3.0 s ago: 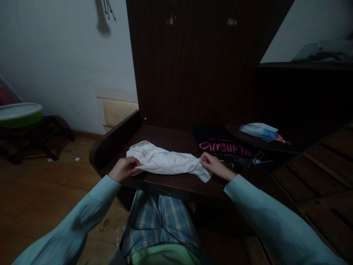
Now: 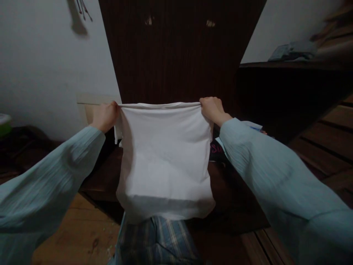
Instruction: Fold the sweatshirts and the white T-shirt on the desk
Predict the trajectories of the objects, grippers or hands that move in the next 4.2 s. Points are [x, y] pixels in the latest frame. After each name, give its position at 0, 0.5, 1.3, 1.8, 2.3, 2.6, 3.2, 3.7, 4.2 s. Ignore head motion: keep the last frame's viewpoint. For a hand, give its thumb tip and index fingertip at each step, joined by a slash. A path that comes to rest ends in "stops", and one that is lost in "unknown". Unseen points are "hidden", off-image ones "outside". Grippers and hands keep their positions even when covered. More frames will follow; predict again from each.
white T-shirt: [165, 160] [165, 179] [154, 183] [155, 181] stops
left hand: [118, 107]/[115, 110] [140, 151]/[139, 151] [125, 153]/[122, 153] [123, 151]/[124, 150] [122, 150]/[124, 149] [126, 153]/[127, 149] [133, 155]/[132, 154] [129, 155]/[131, 154] [126, 154]/[126, 153]
right hand: [204, 106]/[201, 106] [182, 156]/[178, 156] [158, 168]/[159, 167] [172, 149]/[170, 151] [177, 146]/[174, 146] [175, 146]/[171, 145] [172, 150]/[170, 149] [174, 148]/[171, 148] [173, 147]/[172, 149]

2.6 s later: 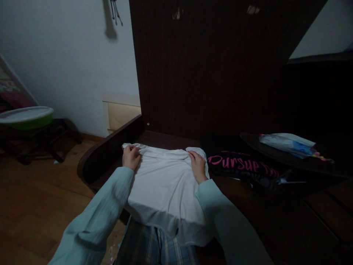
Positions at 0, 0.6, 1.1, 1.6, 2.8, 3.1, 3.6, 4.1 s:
white T-shirt: [167, 191] [166, 190] [167, 191] [166, 190] [165, 191] [166, 188] [164, 191] [160, 176]
left hand: [138, 155]/[140, 150] [145, 157]/[144, 156] [141, 157]/[143, 155] [138, 155]/[138, 154] [133, 149]/[136, 147] [136, 152]/[138, 151] [133, 149]/[134, 149] [117, 117]/[119, 118]
right hand: [191, 154]/[186, 152] [186, 158]/[185, 156] [189, 156]/[186, 156] [189, 155]/[188, 157] [183, 161]/[182, 162] [192, 155]/[189, 155] [197, 153]/[195, 159] [216, 111]/[212, 115]

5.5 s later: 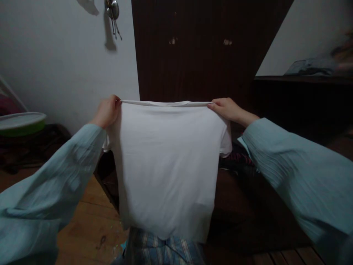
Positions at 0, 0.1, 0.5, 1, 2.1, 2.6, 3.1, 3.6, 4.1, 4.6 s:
white T-shirt: [167, 169] [167, 169] [167, 175] [167, 182] [169, 180] [166, 182] stops
left hand: [121, 100]/[119, 101] [127, 109]/[125, 109] [139, 131]/[138, 130] [143, 141]/[145, 142] [152, 145]/[153, 140] [163, 157]/[159, 151] [163, 158]/[159, 151] [137, 154]/[133, 146] [131, 148]/[129, 149] [137, 136]/[130, 136]
right hand: [207, 104]/[212, 111] [202, 111]/[205, 117] [190, 130]/[192, 132] [187, 144]/[184, 145] [182, 148]/[183, 141] [168, 160]/[170, 153] [160, 154]/[162, 148] [162, 155]/[162, 149] [164, 155]/[162, 149] [163, 156]/[161, 153]

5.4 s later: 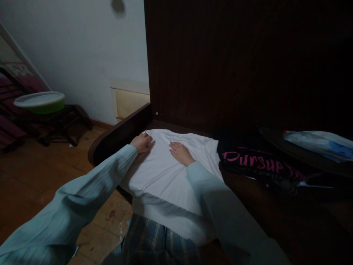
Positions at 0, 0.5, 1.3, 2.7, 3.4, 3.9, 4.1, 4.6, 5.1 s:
left hand: [148, 149]/[151, 142] [140, 130]/[138, 129] [156, 126]/[155, 132] [154, 145]/[153, 137] [132, 150]/[131, 150] [132, 161]/[129, 162] [132, 164]/[128, 165] [131, 157]/[127, 159] [131, 174]/[128, 169]

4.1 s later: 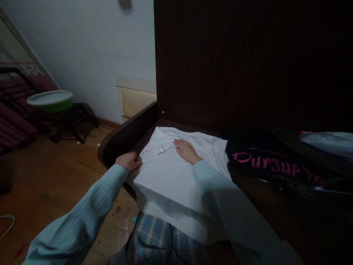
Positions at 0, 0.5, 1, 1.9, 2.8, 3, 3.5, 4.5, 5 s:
white T-shirt: [178, 177] [177, 177] [177, 177] [175, 168] [174, 165] [173, 166] [171, 174] [177, 173] [178, 171]
left hand: [139, 162]/[136, 163] [139, 155]/[135, 157] [139, 173]/[135, 167] [132, 156]/[130, 146] [127, 197]/[121, 199] [119, 202]/[119, 202] [102, 223]/[109, 199] [163, 254]/[165, 237] [185, 239]/[187, 240]
right hand: [177, 148]/[173, 143] [177, 148]/[173, 143] [177, 147]/[173, 142] [181, 133]/[177, 129] [217, 241]/[216, 239] [203, 240]/[205, 238] [194, 249]/[198, 231] outside/[209, 244] [208, 259]/[212, 245]

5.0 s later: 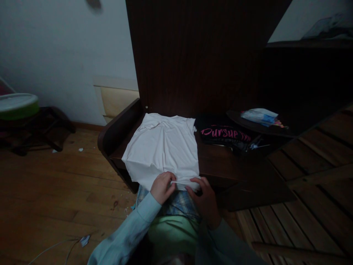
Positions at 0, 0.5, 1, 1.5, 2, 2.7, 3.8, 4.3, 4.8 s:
white T-shirt: [165, 150] [164, 151] [163, 157] [163, 159] [167, 136] [167, 100] hidden hidden [169, 81]
left hand: [174, 183]/[176, 184] [132, 178]/[131, 177] [109, 184]/[109, 183] [106, 183]/[108, 181] [107, 120]/[108, 125] [102, 48]/[107, 49] unknown
right hand: [188, 187]/[190, 181] [197, 190]/[193, 184] [210, 189]/[204, 184] [219, 178]/[212, 174] [231, 125]/[229, 127] [231, 65]/[236, 64] unknown

